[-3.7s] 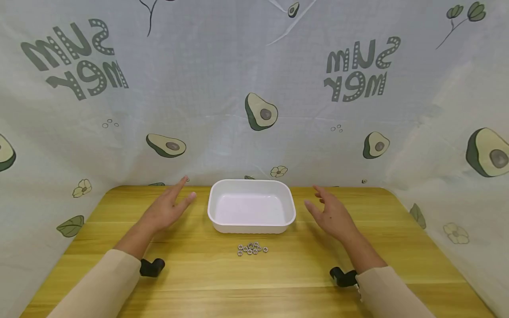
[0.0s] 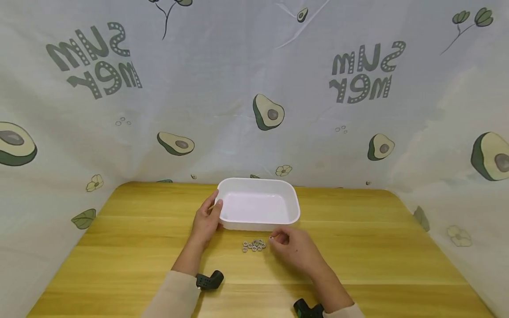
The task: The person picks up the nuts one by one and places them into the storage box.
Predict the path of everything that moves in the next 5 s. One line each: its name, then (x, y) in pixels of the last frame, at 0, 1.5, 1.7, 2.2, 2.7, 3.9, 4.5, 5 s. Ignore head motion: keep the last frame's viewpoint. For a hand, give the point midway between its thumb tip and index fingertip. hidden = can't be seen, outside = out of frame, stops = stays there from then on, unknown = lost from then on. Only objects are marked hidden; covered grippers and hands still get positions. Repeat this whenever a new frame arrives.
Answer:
small silver hex nut: (270, 237) (259, 201) (257, 200) (267, 219) stops
right hand: (279, 243) (269, 203) (268, 202) (266, 199) (267, 199) (272, 245) (273, 250) (273, 250)

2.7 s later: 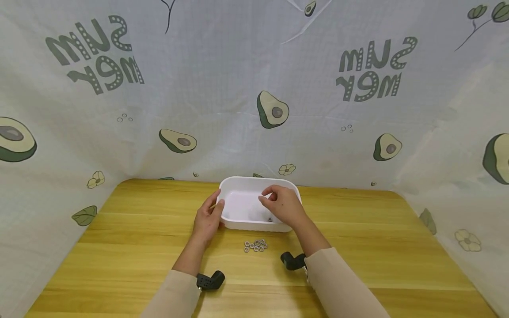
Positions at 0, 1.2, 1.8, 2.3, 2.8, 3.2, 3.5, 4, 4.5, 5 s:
small silver hex nut: (266, 246) (266, 246) (265, 246) (264, 245) (263, 241) (263, 230) (264, 221) (261, 205) (261, 191) (261, 190)
right hand: (270, 199) (275, 246) (275, 251) (275, 251) (274, 249) (273, 236) (273, 226) (270, 209) (270, 196) (270, 194)

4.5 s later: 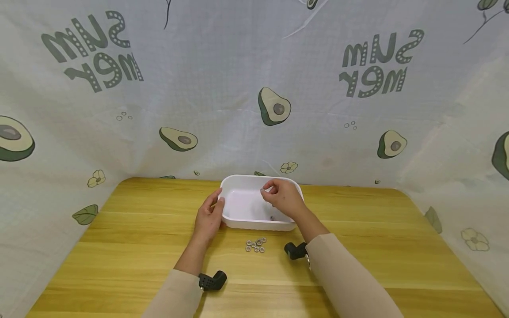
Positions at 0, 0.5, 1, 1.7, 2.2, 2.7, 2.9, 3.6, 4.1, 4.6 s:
right hand: (272, 194) (272, 193) (273, 191) (270, 196) (268, 210) (268, 229) (270, 238) (272, 247) (275, 249) (274, 251)

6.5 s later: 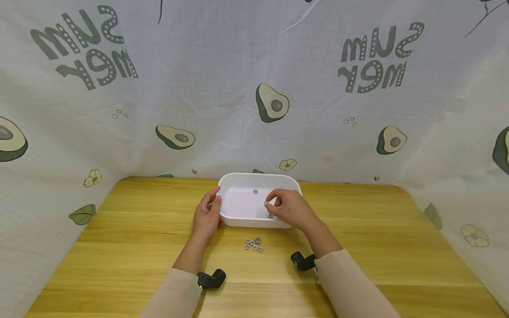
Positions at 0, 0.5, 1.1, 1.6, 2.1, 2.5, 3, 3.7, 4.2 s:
small silver hex nut: (266, 203) (262, 195) (260, 195) stops
right hand: (275, 207) (271, 199) (270, 196) (271, 195) (269, 197) (267, 203) (267, 216) (270, 248) (271, 254)

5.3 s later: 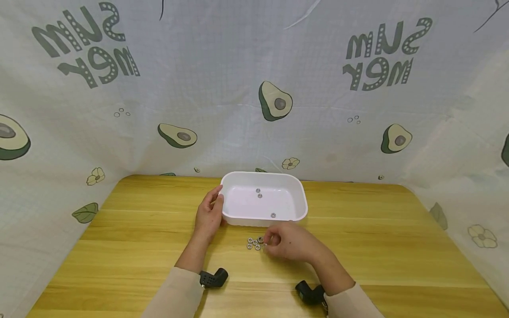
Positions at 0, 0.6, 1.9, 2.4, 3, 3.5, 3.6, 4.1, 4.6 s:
small silver hex nut: (265, 245) (271, 229) (267, 199) (267, 196) (269, 209) stops
right hand: (275, 249) (282, 235) (278, 202) (277, 199) (278, 199) (275, 201) (273, 203) (270, 211) (271, 222)

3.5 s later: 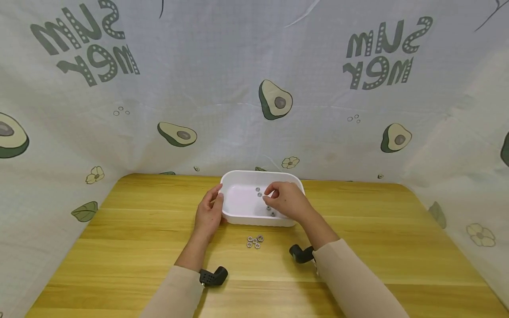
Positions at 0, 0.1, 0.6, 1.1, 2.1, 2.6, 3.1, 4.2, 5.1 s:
larger silver hex nut: (260, 238) (260, 238) (260, 238) (260, 238) (260, 238) (261, 241) (261, 242) (262, 235) (265, 205)
right hand: (274, 200) (273, 202) (270, 210) (271, 221) (270, 244) (270, 245) (271, 247) (272, 241) (275, 210)

